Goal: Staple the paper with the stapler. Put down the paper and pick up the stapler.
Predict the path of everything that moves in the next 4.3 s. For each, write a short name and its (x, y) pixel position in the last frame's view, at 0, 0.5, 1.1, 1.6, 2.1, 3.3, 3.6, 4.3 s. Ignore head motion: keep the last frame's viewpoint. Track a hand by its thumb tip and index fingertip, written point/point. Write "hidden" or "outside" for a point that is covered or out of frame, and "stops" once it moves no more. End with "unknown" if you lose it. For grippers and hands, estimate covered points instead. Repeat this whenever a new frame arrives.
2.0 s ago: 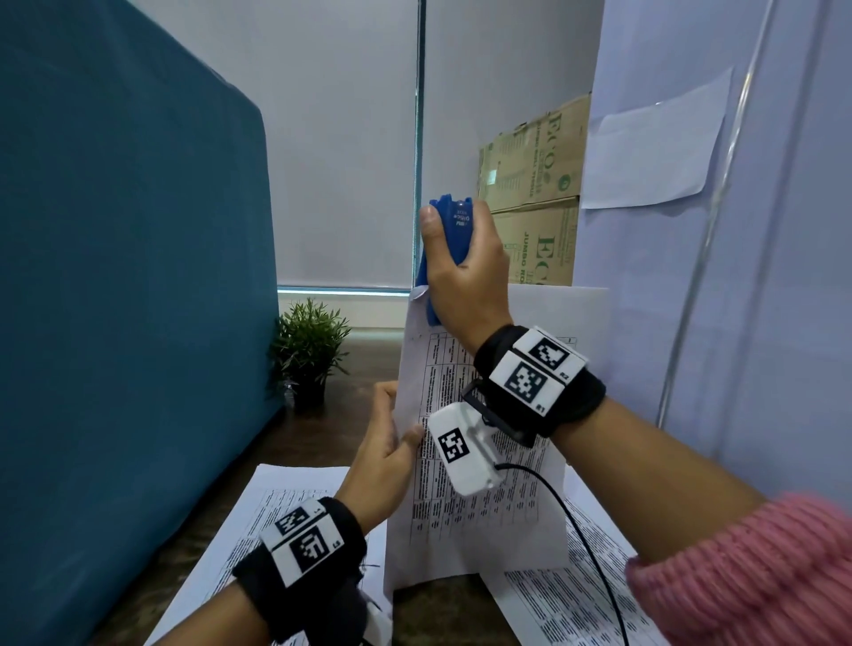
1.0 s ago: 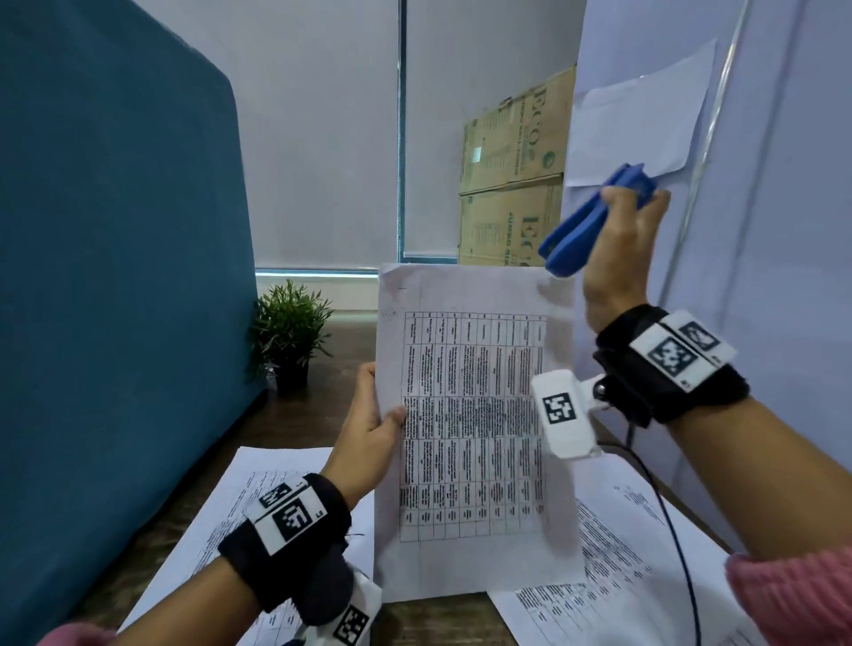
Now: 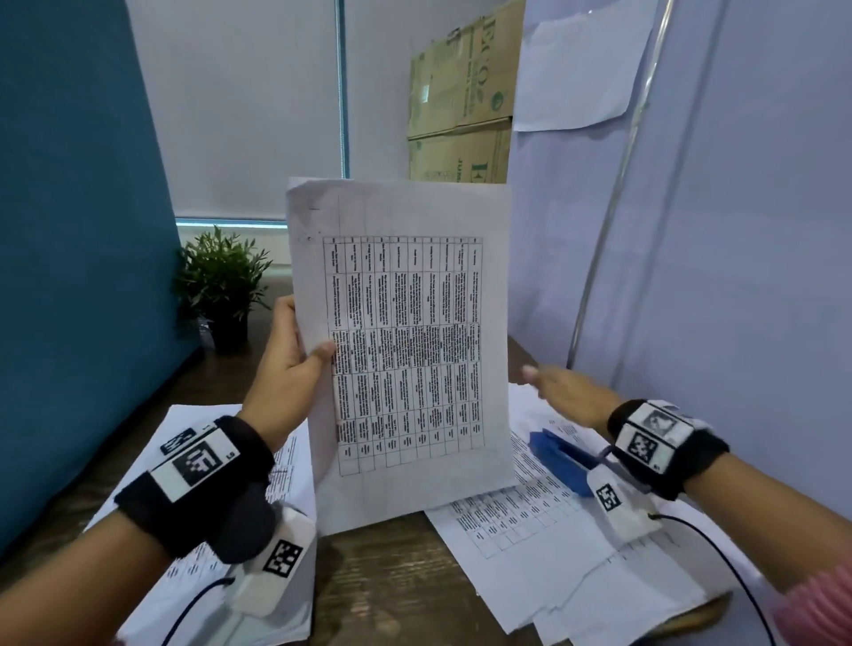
blue stapler: (564, 461) (564, 461) (564, 461) (566, 461) (567, 461) (474, 458) (468, 457) (455, 453)
set of printed sheets: (405, 352) (233, 363) (199, 514) (228, 460) stops
set of printed sheets: (513, 499) (513, 499) (513, 499) (513, 499) (484, 470) (501, 522) (488, 508) (486, 516)
left hand: (330, 336)/(326, 302) (157, 307)/(146, 283) (149, 470)/(123, 416) (299, 440)/(308, 419) (475, 534)/(492, 481) (434, 594)/(469, 529) (436, 514)/(454, 483) (405, 563)/(451, 493)
right hand: (514, 367)/(524, 384) (345, 411)/(344, 401) (292, 548)/(305, 521) (402, 454)/(419, 449) (536, 476)/(544, 432) (447, 455)/(459, 448) (441, 453)/(459, 448) (428, 448)/(453, 447)

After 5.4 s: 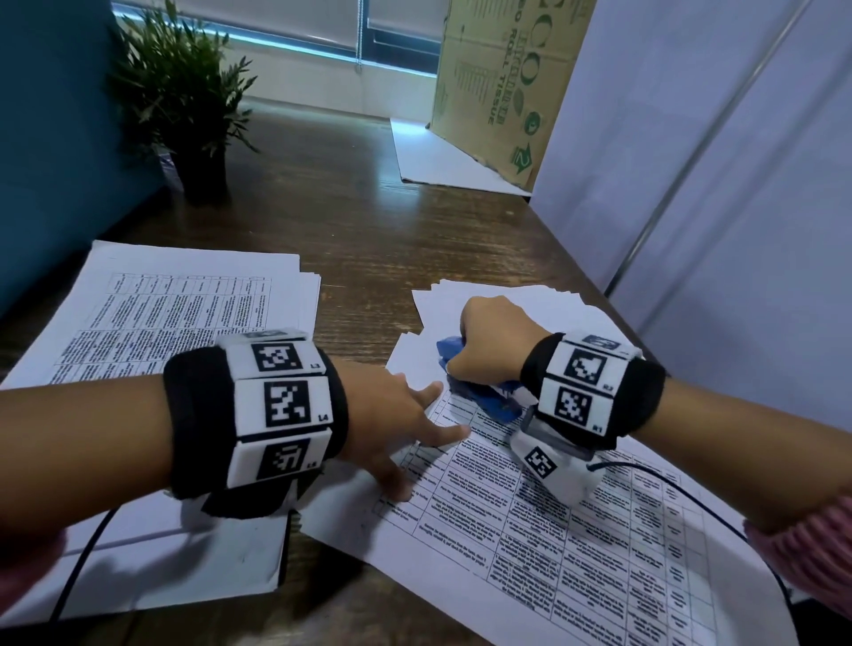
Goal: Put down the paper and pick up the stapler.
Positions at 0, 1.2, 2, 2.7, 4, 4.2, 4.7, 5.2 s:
blue stapler: (477, 382) (464, 371) (534, 375) (521, 378) stops
right hand: (452, 356)/(478, 349) (445, 352)/(461, 340) (487, 361)/(478, 335) (451, 348)/(450, 353) (449, 352)/(450, 353) (443, 355)/(446, 356) (454, 344)/(454, 351) (425, 341)/(437, 342)

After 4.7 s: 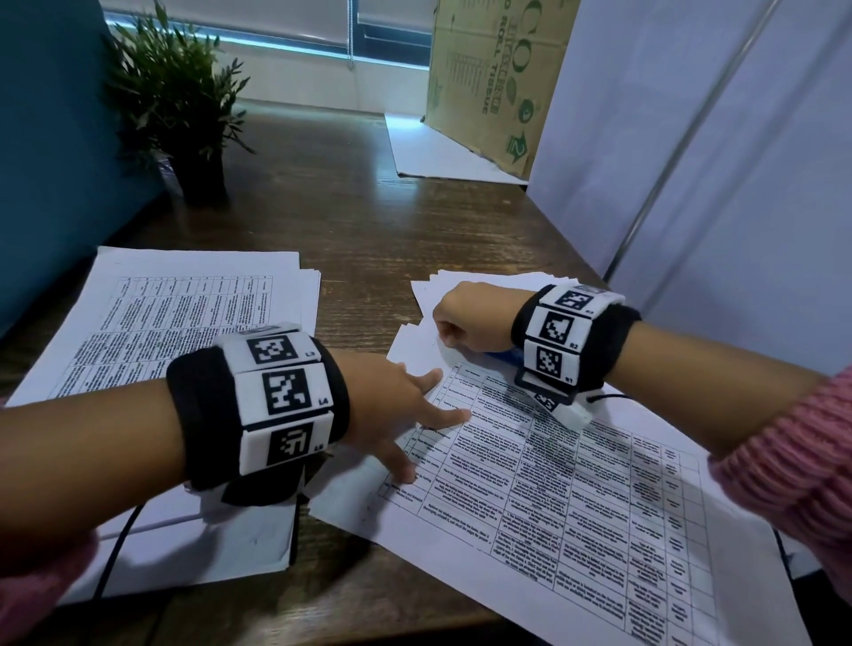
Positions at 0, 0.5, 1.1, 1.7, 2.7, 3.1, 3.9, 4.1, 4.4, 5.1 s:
blue stapler: (506, 356) (506, 356) (506, 356) (529, 355) (468, 350) (466, 353) (461, 348) (468, 350) (468, 344) (442, 340)
right hand: (453, 332)/(454, 340) (425, 331)/(437, 331) (466, 355)/(467, 357) (493, 355)/(512, 335) (434, 343)/(458, 345) (436, 342)/(459, 341) (437, 342)/(454, 337) (432, 341)/(457, 342) (431, 337)/(458, 334) (431, 343)/(422, 325)

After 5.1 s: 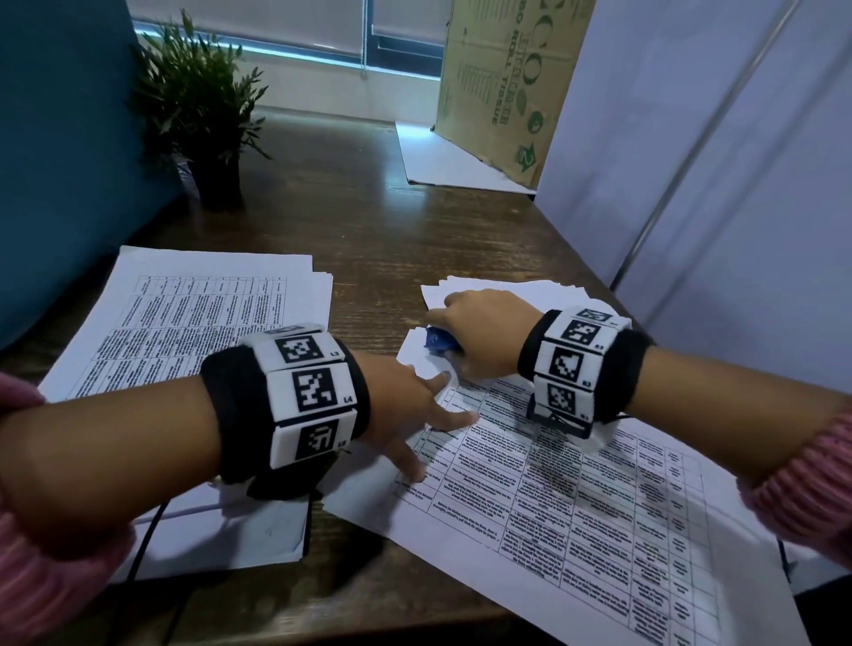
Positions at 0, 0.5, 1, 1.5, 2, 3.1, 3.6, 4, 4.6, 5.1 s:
blue stapler: (453, 344) (531, 340) (542, 346) (553, 352) stops
right hand: (440, 347)/(432, 329) (501, 339)/(517, 329) (435, 332)/(431, 340) (450, 333)/(453, 340) (447, 335)/(447, 345) (435, 334)/(436, 339) (450, 330)/(453, 336) (442, 328)/(448, 332) (443, 330)/(448, 335) (442, 338)/(442, 337)

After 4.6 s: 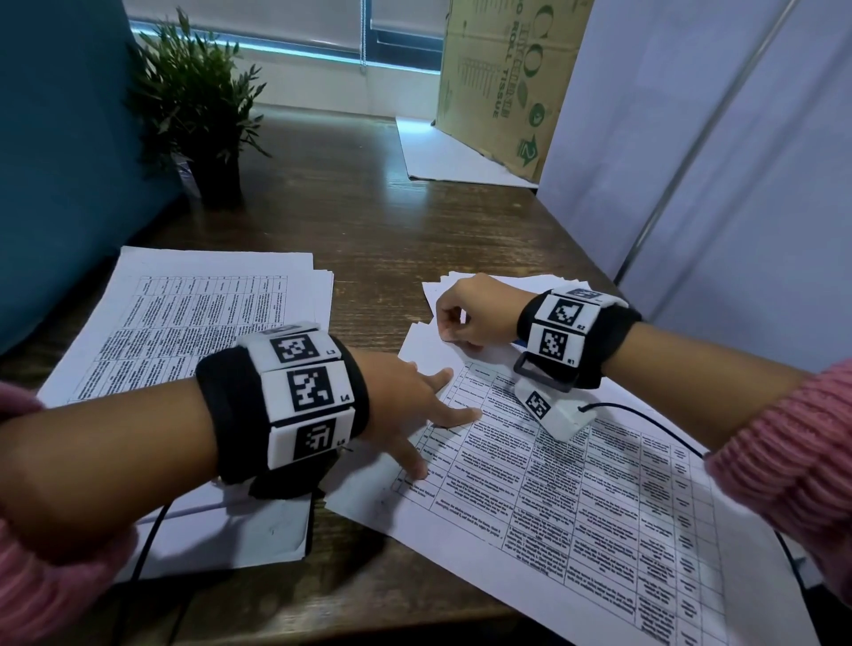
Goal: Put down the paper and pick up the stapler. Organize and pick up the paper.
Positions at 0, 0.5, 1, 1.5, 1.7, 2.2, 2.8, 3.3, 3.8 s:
set of printed sheets: (554, 480) (556, 482) (555, 482) (555, 482) (554, 484) (554, 483) (554, 486) (519, 471) hidden
right hand: (445, 327)/(450, 332) (444, 334)/(444, 333) (474, 354)/(470, 351) (473, 361)/(462, 348) (467, 359)/(464, 351) (469, 355)/(473, 352) (491, 340)/(496, 350) outside unknown

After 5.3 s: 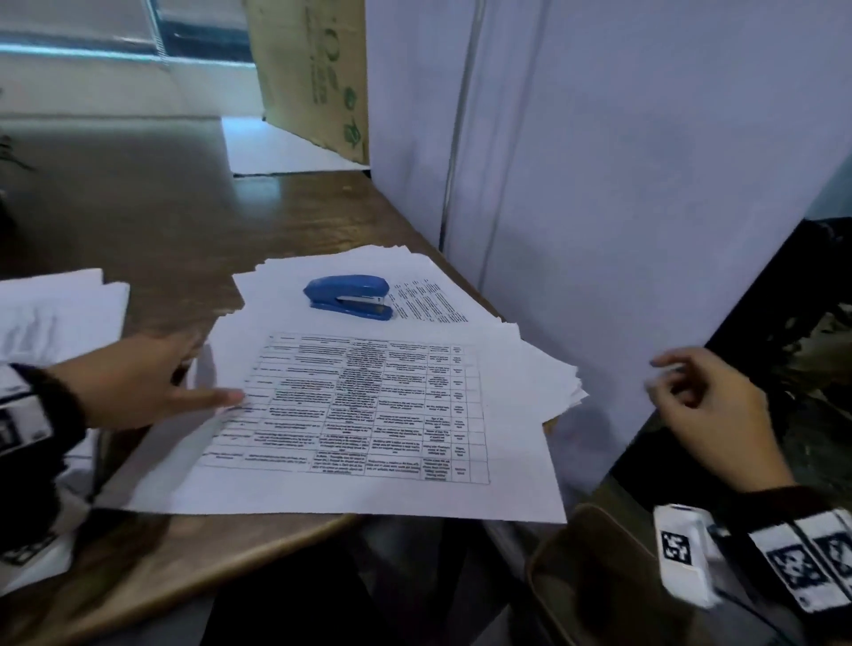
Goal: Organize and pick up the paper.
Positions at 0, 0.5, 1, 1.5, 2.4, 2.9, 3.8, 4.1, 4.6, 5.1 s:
blue stapler: (349, 296) (349, 296) (375, 283) (396, 280) stops
set of printed sheets: hidden (356, 416) (347, 408) (353, 403) (327, 307) (192, 80) (176, 160) (204, 196) (197, 195) (179, 191)

